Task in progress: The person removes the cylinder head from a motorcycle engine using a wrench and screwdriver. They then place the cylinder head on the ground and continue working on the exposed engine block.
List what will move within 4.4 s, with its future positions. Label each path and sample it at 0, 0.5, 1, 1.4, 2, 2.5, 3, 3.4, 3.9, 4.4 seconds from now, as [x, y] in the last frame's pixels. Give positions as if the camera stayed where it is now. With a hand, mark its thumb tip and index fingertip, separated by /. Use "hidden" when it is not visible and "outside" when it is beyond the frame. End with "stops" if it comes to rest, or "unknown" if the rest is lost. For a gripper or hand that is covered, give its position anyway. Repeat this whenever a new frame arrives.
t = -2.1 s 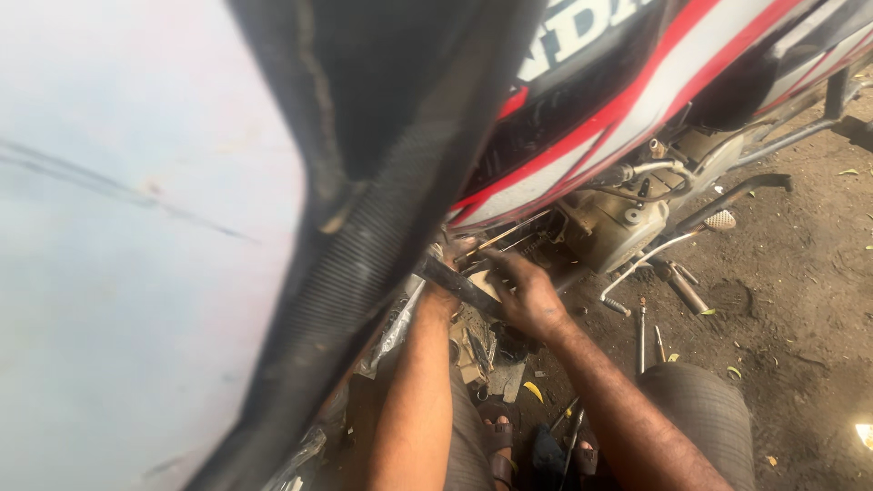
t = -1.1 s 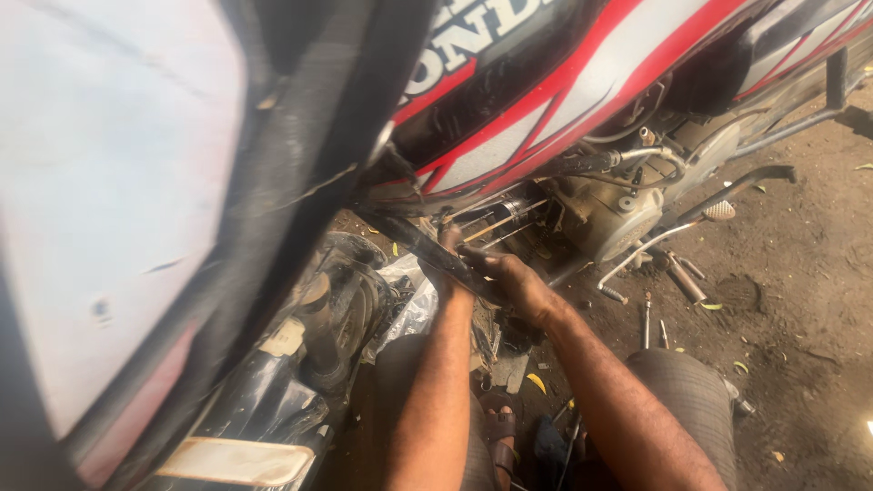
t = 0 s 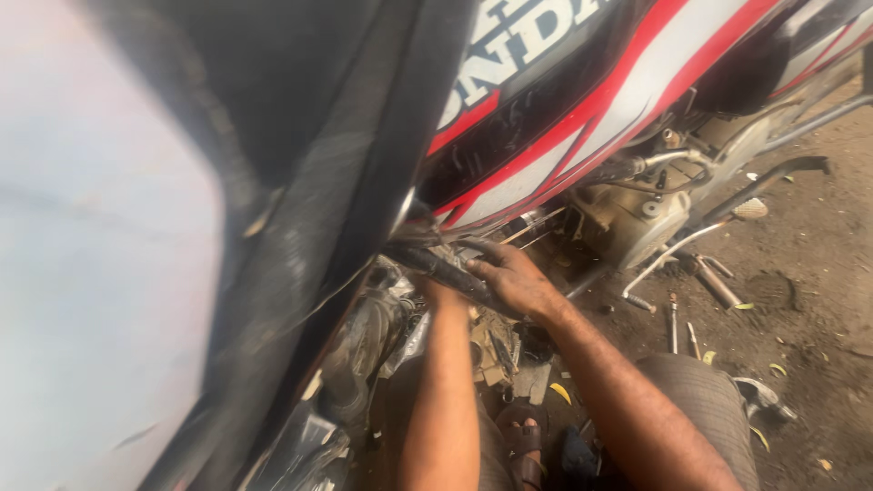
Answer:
dark cloth rag: [578, 453] [578, 453] [554, 466] [539, 455] [548, 383] [542, 417] [584, 438] [562, 429] [558, 461] [547, 480]
left hand: [449, 237]/[445, 237] [459, 271]/[435, 262] [442, 304]/[435, 298] [537, 369]/[525, 367] [518, 332]/[536, 331] [526, 342]/[564, 353] [590, 392]/[597, 390] [570, 391]/[569, 371] [549, 430]/[538, 419] [556, 394]/[537, 367]
right hand: [471, 261]/[464, 246] [547, 275]/[544, 258] [564, 472]/[575, 461] [555, 431]/[548, 416] [577, 377]/[582, 345] [557, 375]/[542, 360] [601, 354]/[580, 354] [577, 371]/[553, 381] [550, 415]/[556, 435] [549, 462]/[553, 454]

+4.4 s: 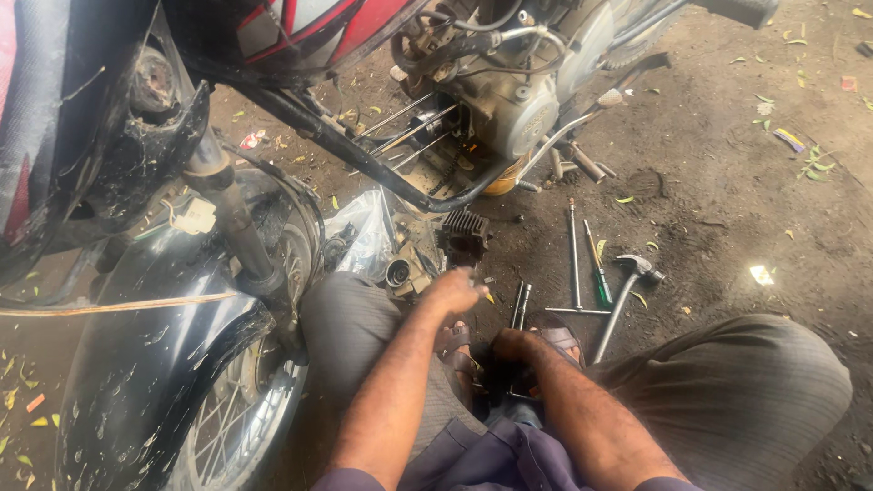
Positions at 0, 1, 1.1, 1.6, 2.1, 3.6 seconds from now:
orange plastic bucket: [502, 180] [502, 180] [502, 180] [513, 183] [523, 185] [655, 219]
left hand: [487, 288]/[472, 272] [397, 165]/[380, 153] [386, 159]/[379, 148] [395, 167]/[386, 154] [393, 165]/[381, 152] [360, 126]/[335, 133]
right hand: [497, 363]/[500, 359] [521, 229]/[528, 228] [514, 207]/[524, 202] [506, 154]/[505, 155] [536, 179]/[539, 173] [575, 231]/[596, 231]

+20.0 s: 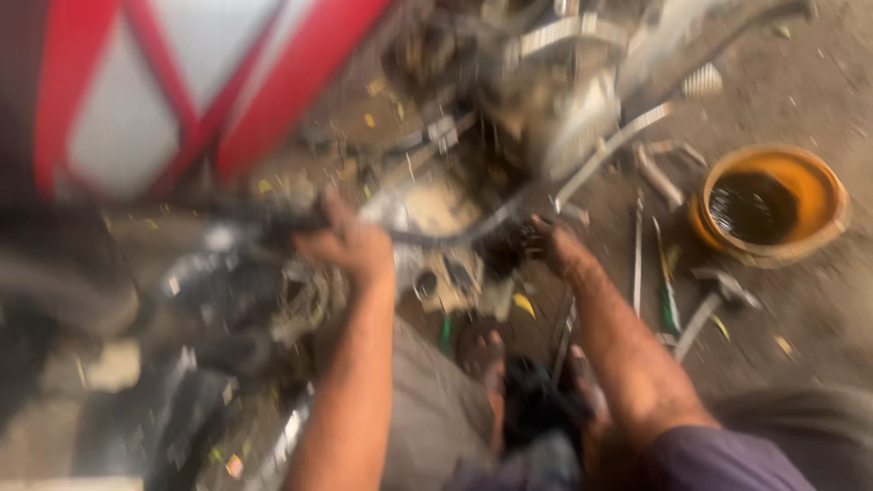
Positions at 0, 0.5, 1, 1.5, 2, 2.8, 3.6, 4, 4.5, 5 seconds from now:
dark cloth rag: [533, 404] [514, 461] [485, 440] [502, 433] [470, 412] [393, 447] [423, 430] [534, 435] outside [459, 416]
left hand: [329, 191]/[320, 194] [376, 273]/[327, 265] [561, 296]/[575, 304] [627, 379]/[608, 343] [540, 309]/[535, 293] [501, 298]/[502, 285] [490, 294]/[491, 285] [626, 421]/[626, 389] [561, 322]/[564, 318] [505, 297]/[506, 289]

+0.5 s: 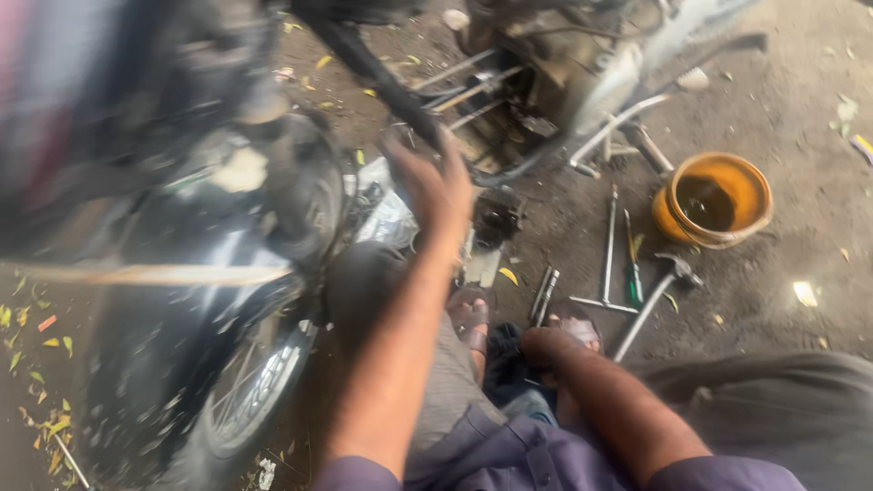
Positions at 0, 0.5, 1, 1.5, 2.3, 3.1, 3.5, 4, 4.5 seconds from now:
dark cloth rag: [507, 355] [556, 259] [562, 265] [520, 263] [508, 226] [525, 224] [601, 254] [590, 281] [522, 252]
left hand: [445, 136]/[392, 125] [565, 221]/[569, 236] [626, 277]/[610, 253] [544, 231]/[536, 223] [516, 213]/[513, 207] [503, 212]/[502, 208] [625, 305]/[623, 286] [574, 231]/[572, 233] [514, 218]/[511, 216]
right hand: [531, 363]/[534, 354] [601, 225]/[573, 233] [599, 236]/[580, 244] [541, 263]/[534, 265] [564, 208]/[531, 201] [576, 197]/[534, 196] [593, 225]/[578, 228] [551, 235]/[536, 231] [515, 262]/[514, 252]

